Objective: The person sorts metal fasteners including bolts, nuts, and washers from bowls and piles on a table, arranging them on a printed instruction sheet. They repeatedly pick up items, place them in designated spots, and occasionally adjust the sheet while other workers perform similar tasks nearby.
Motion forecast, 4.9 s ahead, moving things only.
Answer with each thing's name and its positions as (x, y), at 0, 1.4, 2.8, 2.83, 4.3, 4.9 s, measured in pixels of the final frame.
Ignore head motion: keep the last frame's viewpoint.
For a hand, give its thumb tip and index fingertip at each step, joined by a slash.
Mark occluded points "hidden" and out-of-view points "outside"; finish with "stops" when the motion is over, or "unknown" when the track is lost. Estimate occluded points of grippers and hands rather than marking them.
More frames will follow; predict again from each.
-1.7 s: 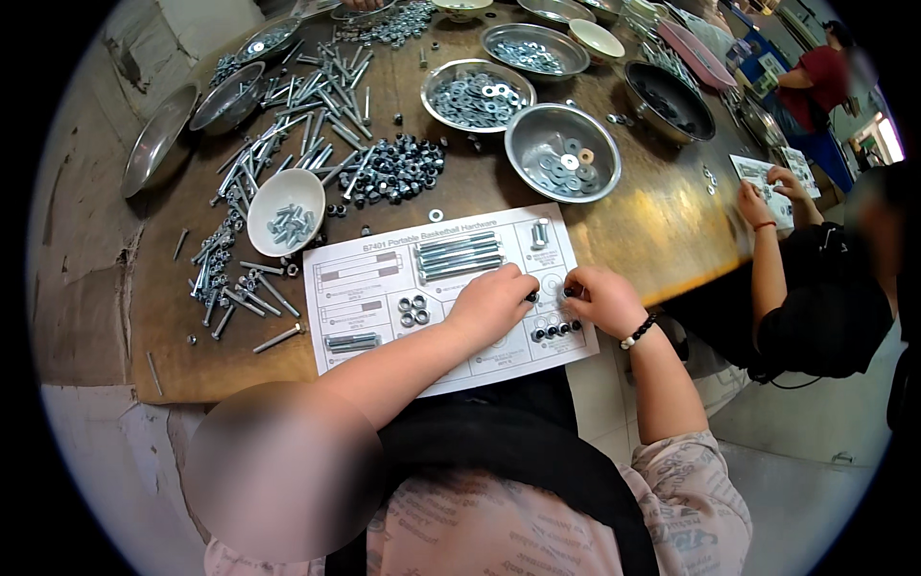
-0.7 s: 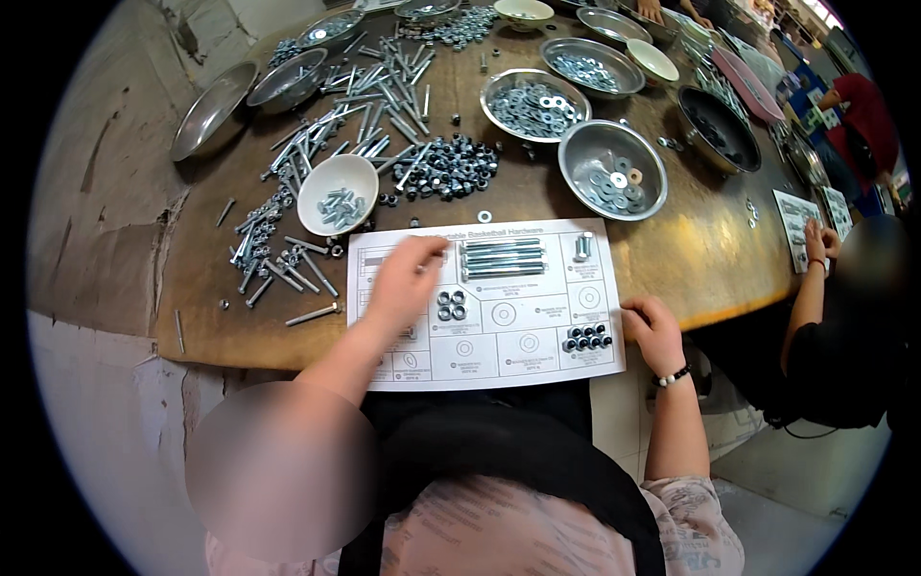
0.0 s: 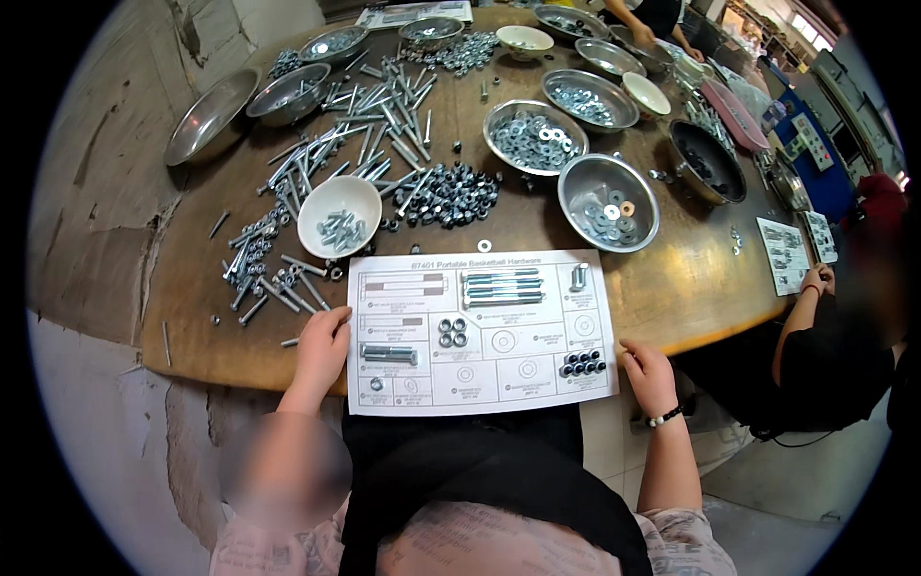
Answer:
stack of small silver washers: hidden hidden (541, 248) (542, 257) (551, 360) (528, 368)
left hand: (345, 327)/(346, 313) (350, 349)/(349, 328) (349, 346)/(342, 323) (356, 346)/(349, 322) (535, 370)/(552, 345) (522, 377)/(535, 360)
right hand: (625, 357)/(625, 343) (535, 163)/(528, 155) (551, 221)/(534, 216) (547, 231)/(531, 224) (593, 321)/(545, 313) (665, 318)/(638, 291)

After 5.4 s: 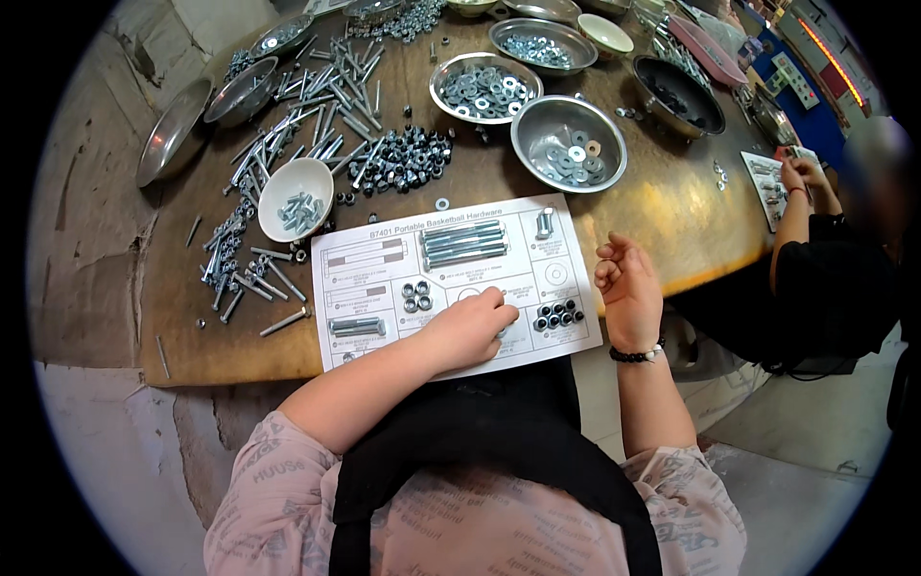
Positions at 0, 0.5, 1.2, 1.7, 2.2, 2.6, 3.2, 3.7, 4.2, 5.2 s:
printed hardware sheet with fasteners: (455, 285) (455, 285) (455, 285) (455, 285) (455, 285) (455, 285) (455, 285) (448, 291) (479, 292) (648, 265)
large silver washers: hidden hidden hidden hidden (568, 259) (558, 271) (726, 232) stops
left hand: (494, 338)/(508, 320) (316, 300)/(316, 291) (315, 316)/(317, 308) (315, 315)/(317, 306) (314, 316)/(316, 307) (313, 314)/(315, 306) (318, 323)/(320, 308) (307, 311)/(316, 295) (326, 304)/(335, 291) (543, 317)/(556, 288)
right hand: (633, 250)/(611, 236) (577, 161)/(579, 156) (572, 181)/(577, 167) (566, 180)/(572, 169) (572, 273)/(569, 250) (562, 280)/(555, 263) (609, 297)/(613, 281) (608, 324)/(606, 303) (628, 322)/(623, 310) (693, 308)/(679, 289)

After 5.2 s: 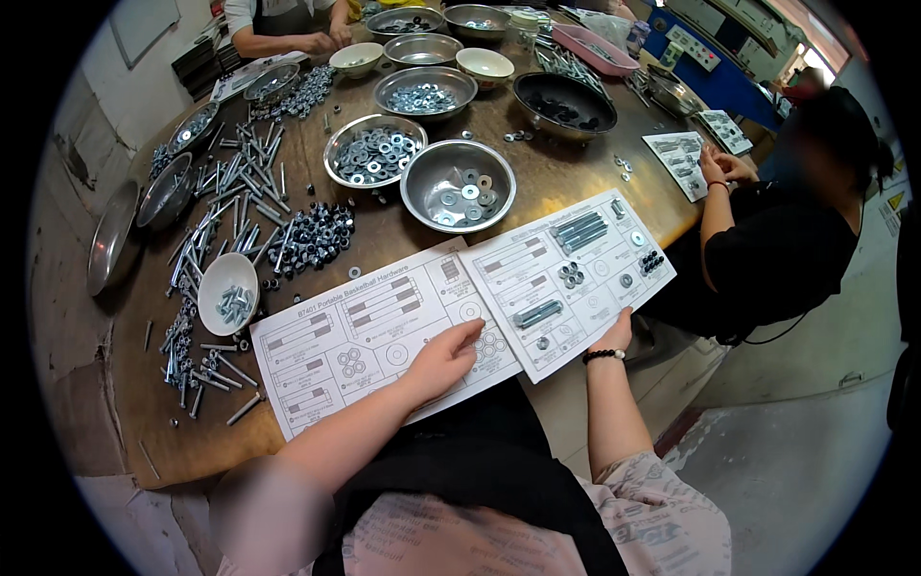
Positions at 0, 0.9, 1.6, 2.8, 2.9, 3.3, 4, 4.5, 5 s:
printed hardware sheet with fasteners: (573, 276) (602, 253) stops
short silver bolts: hidden hidden hidden hidden hidden hidden (282, 279) (422, 274) (455, 270)
left hand: (474, 354)/(480, 324) (415, 388)/(415, 349) (342, 319)/(336, 292) (247, 294)/(241, 275) (247, 301)/(247, 282) (253, 294)/(254, 288) (282, 281)/(280, 271) (434, 289)/(424, 269) (453, 288)/(449, 270)
right hand: (628, 304)/(610, 289) (640, 264)/(644, 252) (384, 254)/(381, 242) (383, 260)/(381, 258) (381, 260)/(380, 258) (378, 260)/(379, 259) (346, 299)/(344, 290) (458, 257)/(466, 250) (464, 257)/(460, 253)

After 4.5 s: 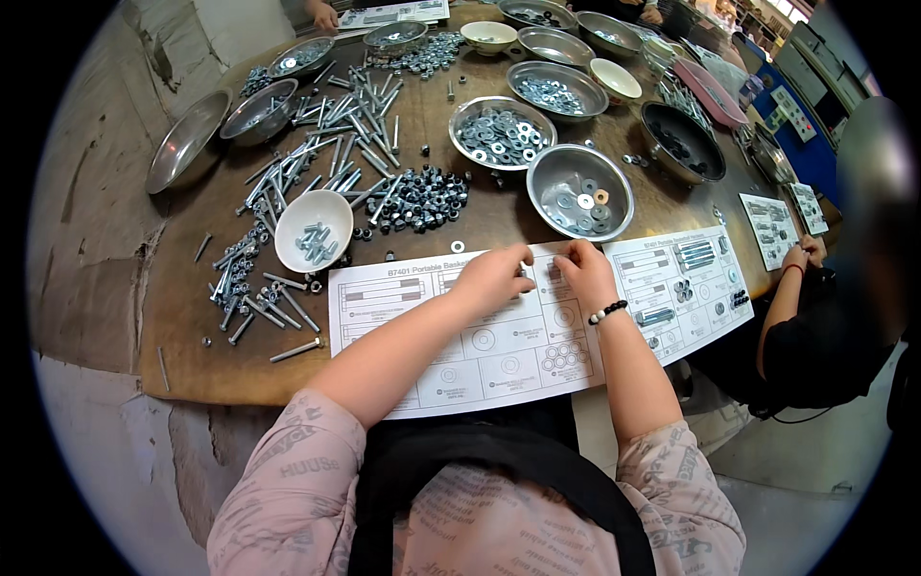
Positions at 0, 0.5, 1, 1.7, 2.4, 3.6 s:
short silver bolts: (527, 268) (554, 272) stops
handful of black lock nuts: hidden hidden hidden hidden (421, 207) (522, 327)
handful of black lock nuts: hidden hidden hidden hidden (452, 202) (583, 348)
left hand: (530, 285)/(524, 263) (545, 288)/(546, 270) (550, 285)/(547, 264) (411, 249)/(412, 228) (431, 226)/(431, 219) (518, 335)/(520, 320)
right hand: (557, 259)/(565, 255) (561, 261)/(557, 256) (558, 259)/(557, 253) (491, 245)/(487, 236) (461, 225)/(453, 217) (582, 357)/(579, 342)

